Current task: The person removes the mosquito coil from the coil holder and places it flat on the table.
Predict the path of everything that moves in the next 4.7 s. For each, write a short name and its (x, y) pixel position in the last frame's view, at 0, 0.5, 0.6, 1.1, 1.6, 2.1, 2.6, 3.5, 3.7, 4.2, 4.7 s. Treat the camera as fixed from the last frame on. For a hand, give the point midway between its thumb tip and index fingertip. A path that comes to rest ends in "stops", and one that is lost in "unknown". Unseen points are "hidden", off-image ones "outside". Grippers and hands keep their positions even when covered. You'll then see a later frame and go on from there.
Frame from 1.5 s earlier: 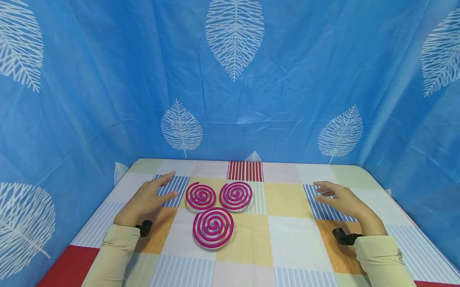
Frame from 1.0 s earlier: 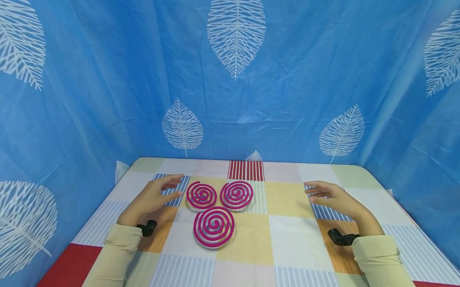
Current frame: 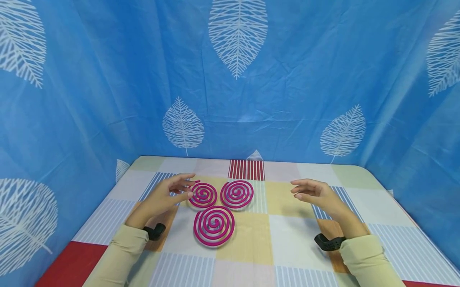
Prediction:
left hand: (194, 186) (196, 194) (197, 196) (196, 203) (198, 206) (197, 209) (198, 216) (198, 223) stops
right hand: (295, 190) (286, 194) (285, 195) (273, 202) (264, 206) (255, 211) (247, 215) (236, 219) stops

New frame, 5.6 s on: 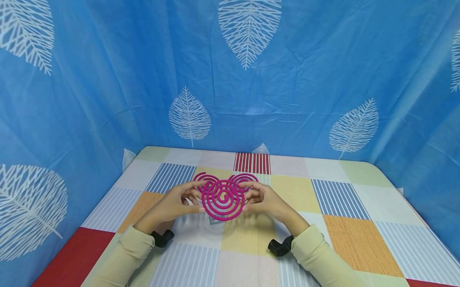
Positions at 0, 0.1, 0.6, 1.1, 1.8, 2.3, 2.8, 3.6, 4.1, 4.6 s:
pink spiral mosquito coil: (223, 199) (224, 198) (230, 193) (242, 191) (255, 192) (265, 191) (276, 192) (289, 188) (294, 186) (298, 185)
left hand: (206, 196) (207, 196) (214, 192) (226, 190) (240, 192) (251, 191) (262, 191) (276, 189) (281, 187) (284, 184)
right hand: (241, 198) (242, 196) (249, 192) (259, 189) (272, 189) (281, 189) (292, 189) (305, 187) (311, 186) (315, 185)

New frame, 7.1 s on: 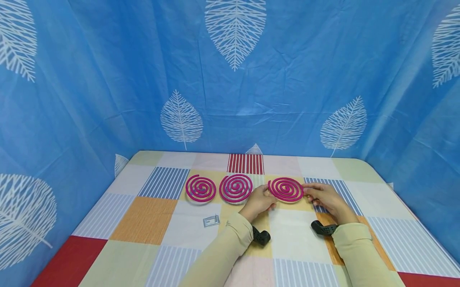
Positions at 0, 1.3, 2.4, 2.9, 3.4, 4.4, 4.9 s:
left hand: (275, 193) (281, 186) (275, 174) (265, 167) (252, 178) (219, 174) (204, 169)
right hand: (305, 189) (303, 181) (290, 174) (282, 178) (274, 181) (255, 183) (248, 183)

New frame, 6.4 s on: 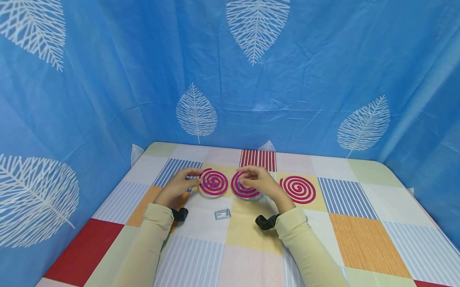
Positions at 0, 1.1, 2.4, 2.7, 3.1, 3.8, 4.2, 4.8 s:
pink spiral mosquito coil: (213, 183) (213, 183) (213, 181) (213, 180) (214, 176) (218, 169) (222, 167) (226, 168)
left hand: (204, 177) (202, 181) (203, 184) (202, 183) (203, 179) (207, 170) (210, 168) (214, 167)
right hand: (240, 177) (232, 179) (226, 180) (226, 179) (227, 176) (232, 169) (237, 168) (241, 169)

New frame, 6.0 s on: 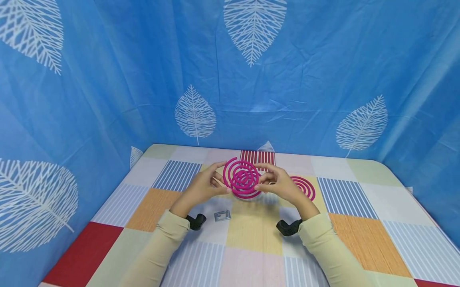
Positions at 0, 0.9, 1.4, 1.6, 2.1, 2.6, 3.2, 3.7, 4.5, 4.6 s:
pink spiral mosquito coil: (242, 178) (256, 184) (267, 182) (272, 180) (285, 179) (297, 181) (308, 181) (316, 183) (327, 186) (328, 186)
left hand: (230, 177) (247, 183) (256, 181) (261, 180) (273, 180) (285, 180) (297, 182) (305, 184) (315, 185) (316, 185)
right hand: (256, 177) (271, 184) (282, 182) (287, 181) (299, 179) (312, 181) (324, 182) (332, 183) (343, 186) (344, 186)

